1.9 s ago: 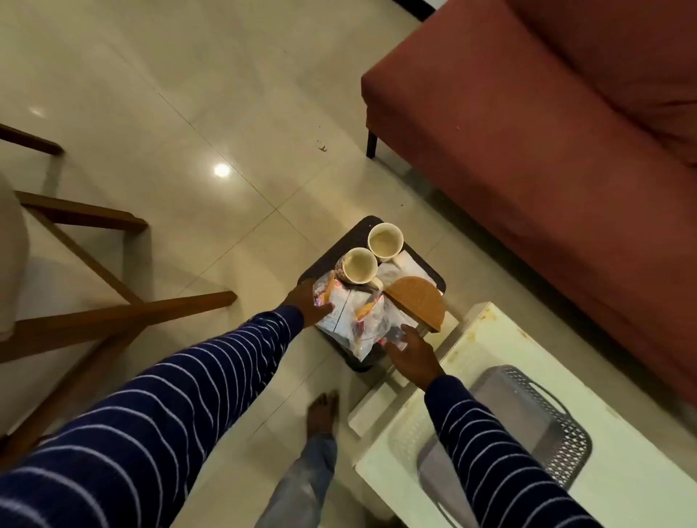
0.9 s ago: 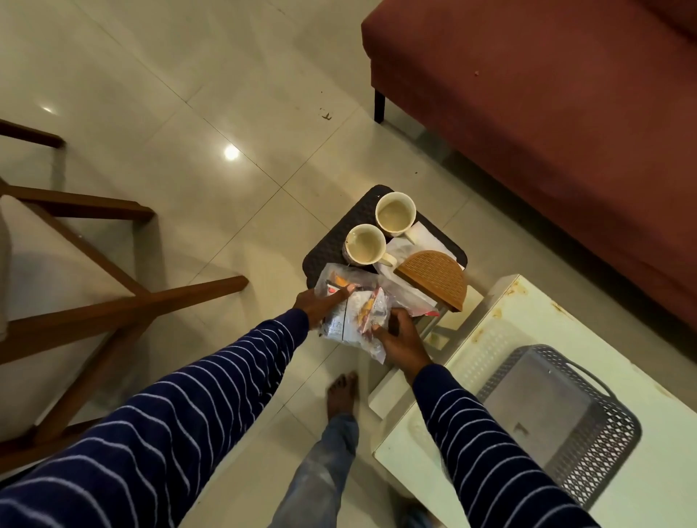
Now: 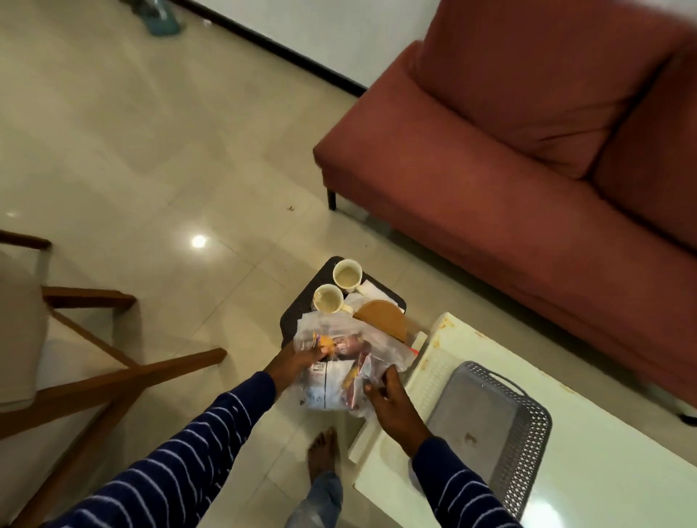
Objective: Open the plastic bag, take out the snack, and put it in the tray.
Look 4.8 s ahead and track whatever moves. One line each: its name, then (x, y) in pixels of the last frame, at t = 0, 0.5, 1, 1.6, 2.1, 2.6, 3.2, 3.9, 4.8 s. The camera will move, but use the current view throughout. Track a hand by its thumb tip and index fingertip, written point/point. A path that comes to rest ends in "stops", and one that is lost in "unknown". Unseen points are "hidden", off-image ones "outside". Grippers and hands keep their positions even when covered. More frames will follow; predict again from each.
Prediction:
clear plastic bag with red zip: (343, 363) (532, 359) outside hidden hidden hidden hidden hidden hidden
red and yellow bhujia packet: (335, 346) (539, 336) outside hidden hidden hidden hidden hidden hidden
salted peanuts packet: (328, 383) (500, 403) outside hidden hidden hidden hidden hidden hidden
left hand: (330, 351)/(332, 340) (487, 354)/(489, 319) outside unknown
right hand: (367, 383)/(370, 367) outside/(632, 381) outside unknown

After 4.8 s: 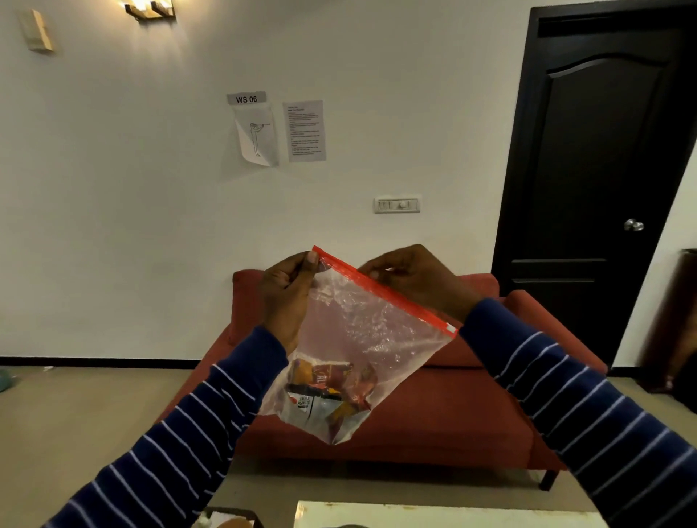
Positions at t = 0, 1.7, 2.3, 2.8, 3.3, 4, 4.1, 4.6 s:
clear plastic bag with red zip: (348, 346) (353, 384) (328, 460) (319, 482) (297, 486) outside outside outside
red and yellow bhujia packet: (325, 378) (344, 399) (314, 472) (317, 478) (326, 434) (348, 506) (344, 523) outside
red and yellow bhujia packet: hidden hidden hidden hidden (307, 508) outside outside outside
salted peanuts packet: (310, 408) (332, 426) (309, 512) outside outside hidden hidden hidden
left hand: (313, 257)/(322, 258) (328, 324)/(331, 321) (343, 371)/(357, 357) (326, 404)/(337, 390) (282, 436)/(285, 421) outside outside outside
right hand: (373, 276)/(360, 271) (345, 312)/(335, 312) unknown

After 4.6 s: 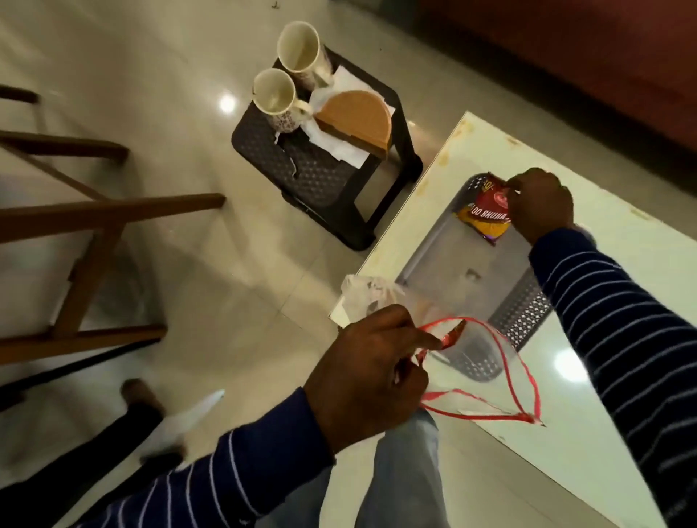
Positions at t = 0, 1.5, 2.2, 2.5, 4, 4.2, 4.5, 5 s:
clear plastic bag with red zip: (441, 343) (434, 330) (448, 333) (437, 325) (437, 328) (447, 338) (454, 372) (439, 346)
red and yellow bhujia packet: (444, 337) hidden hidden (454, 370) (527, 240) stops
salted peanuts packet: hidden (403, 309) (423, 305) hidden hidden (414, 316) (425, 347) (446, 406)
left hand: (419, 364)/(436, 339) (439, 371)/(452, 331) (445, 370)/(457, 334) (427, 335)/(428, 303) (427, 353)/(437, 308) (445, 390)/(472, 344) (462, 436)/(502, 391) (421, 367)/(435, 318)

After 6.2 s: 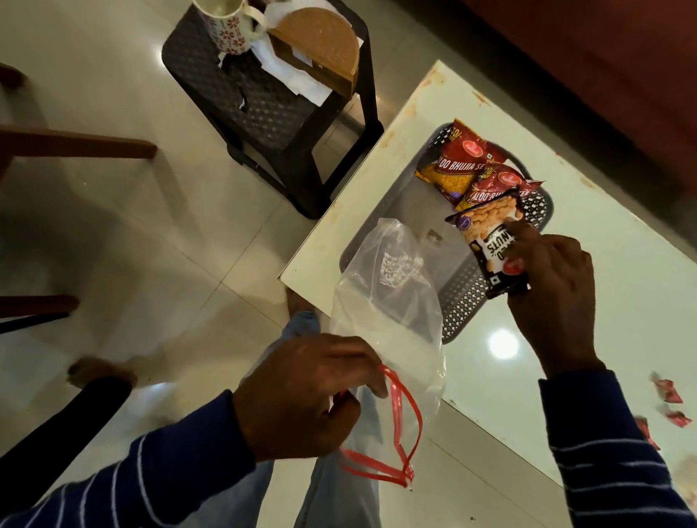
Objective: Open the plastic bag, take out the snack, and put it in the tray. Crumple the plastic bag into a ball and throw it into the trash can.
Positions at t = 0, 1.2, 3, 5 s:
salted peanuts packet: (495, 244) (469, 223) hidden hidden
left hand: (361, 396)/(384, 391) (344, 397)/(375, 387) unknown
right hand: (518, 269)/(507, 250) (469, 230)/(483, 199) unknown

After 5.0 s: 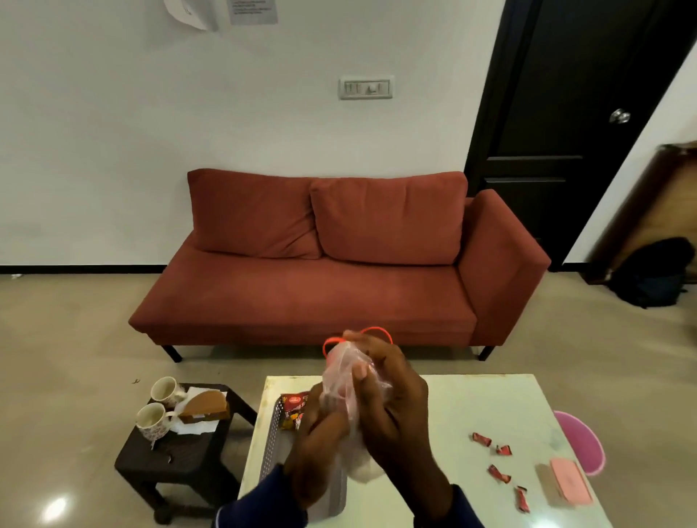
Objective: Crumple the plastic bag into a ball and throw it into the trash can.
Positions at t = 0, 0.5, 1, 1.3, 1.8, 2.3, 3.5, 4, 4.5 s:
clear plastic bag with red zip: (351, 397) (448, 421) (556, 447) outside outside outside (655, 408) (667, 414) hidden

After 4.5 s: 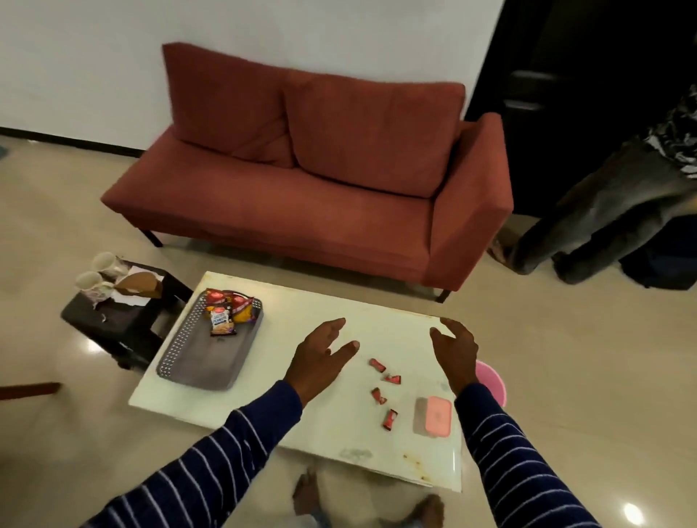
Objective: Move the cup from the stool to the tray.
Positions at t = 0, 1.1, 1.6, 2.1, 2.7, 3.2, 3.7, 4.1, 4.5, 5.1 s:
white floral mug: (93, 286) (93, 286) (93, 286) (93, 286) (93, 286) (92, 284) (92, 286) (81, 296) (166, 344) (209, 371)
left hand: (356, 342)/(347, 318) (107, 331)/(104, 317) (18, 281)/(19, 270) outside (17, 279)/(17, 271) (77, 300)/(76, 280) (85, 288)/(85, 274) (82, 303)/(83, 283) (158, 349)/(166, 326) (201, 379)/(205, 353)
right hand: (434, 330)/(440, 321) (204, 306)/(216, 291) (104, 273)/(119, 258) (39, 255)/(51, 240) (58, 263)/(62, 262) (97, 285)/(104, 284) (99, 283)/(103, 286) (95, 296)/(97, 296) (177, 340)/(176, 341) (223, 371)/(221, 374)

